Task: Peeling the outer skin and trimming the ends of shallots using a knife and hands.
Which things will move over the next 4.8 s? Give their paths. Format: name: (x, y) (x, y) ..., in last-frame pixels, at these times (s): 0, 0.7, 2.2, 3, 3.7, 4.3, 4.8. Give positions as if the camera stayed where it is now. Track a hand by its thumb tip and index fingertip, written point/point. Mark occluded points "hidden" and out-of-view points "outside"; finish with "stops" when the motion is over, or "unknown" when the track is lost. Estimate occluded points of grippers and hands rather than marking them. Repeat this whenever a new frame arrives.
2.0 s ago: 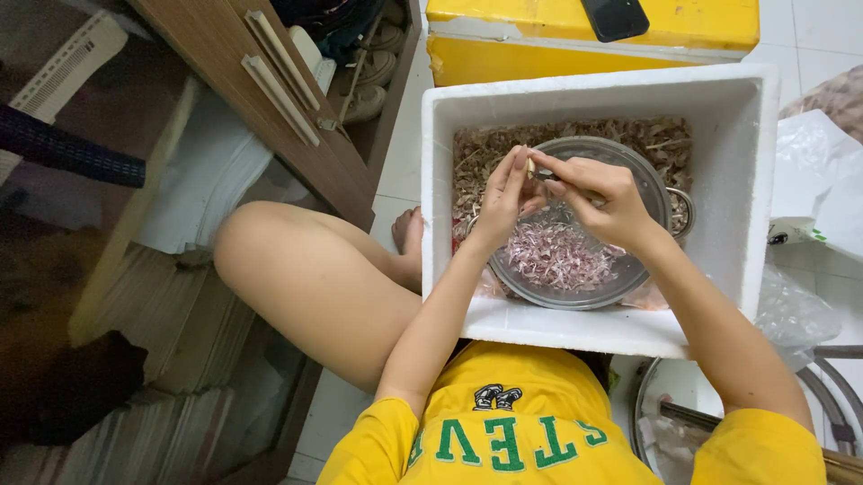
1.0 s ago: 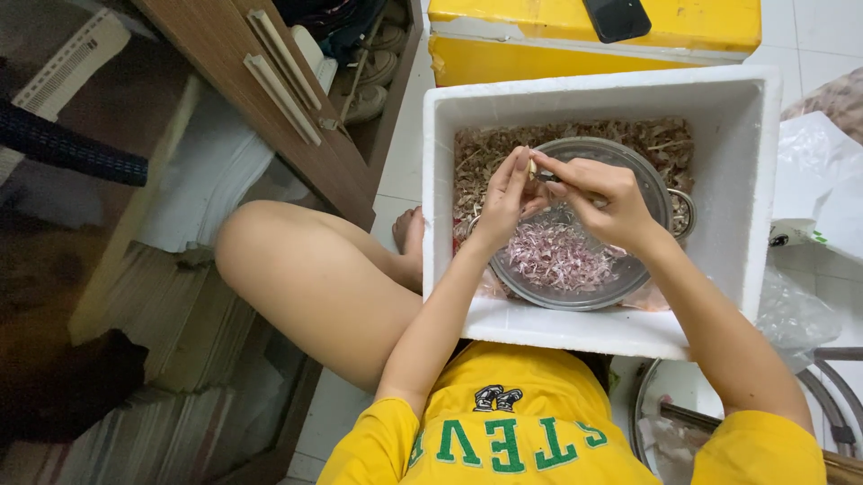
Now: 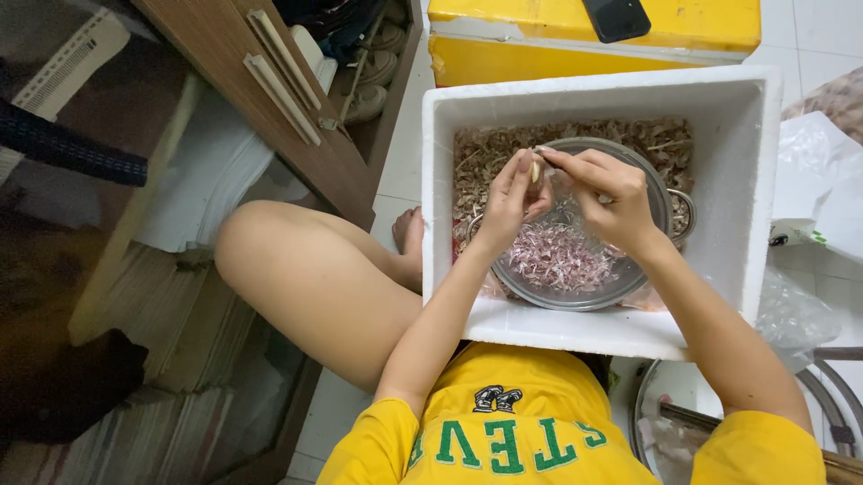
small paring knife: (562, 172) (552, 182) (561, 175) (569, 164) (550, 179) stops
right hand: (566, 171)/(546, 157) (556, 182)/(536, 166) (561, 176)/(542, 158) (566, 167)/(550, 151) (551, 186)/(537, 163) stops

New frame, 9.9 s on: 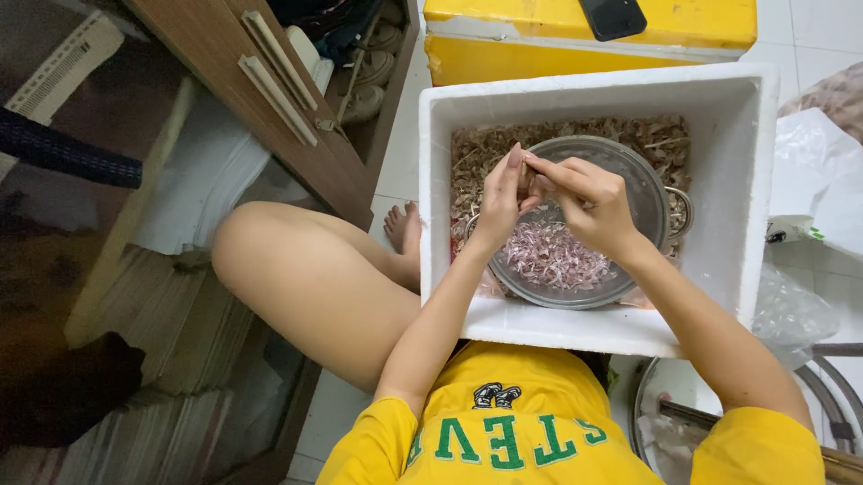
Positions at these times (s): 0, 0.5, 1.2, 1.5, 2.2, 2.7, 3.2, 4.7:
small paring knife: (546, 179) (556, 176) (568, 162) (549, 178) (560, 170) (545, 176) stops
left hand: (511, 154)/(544, 164) (519, 152)/(534, 179) (514, 149)/(536, 180) (511, 151)/(539, 166) (521, 154)/(542, 175) (509, 146)/(536, 163) stops
right hand: (548, 179)/(530, 161) (557, 173)/(536, 156) (564, 158)/(549, 140) (554, 174)/(533, 156) (560, 168)/(541, 150) (548, 178)/(532, 153) (559, 175)/(535, 159) (558, 180)/(538, 156)

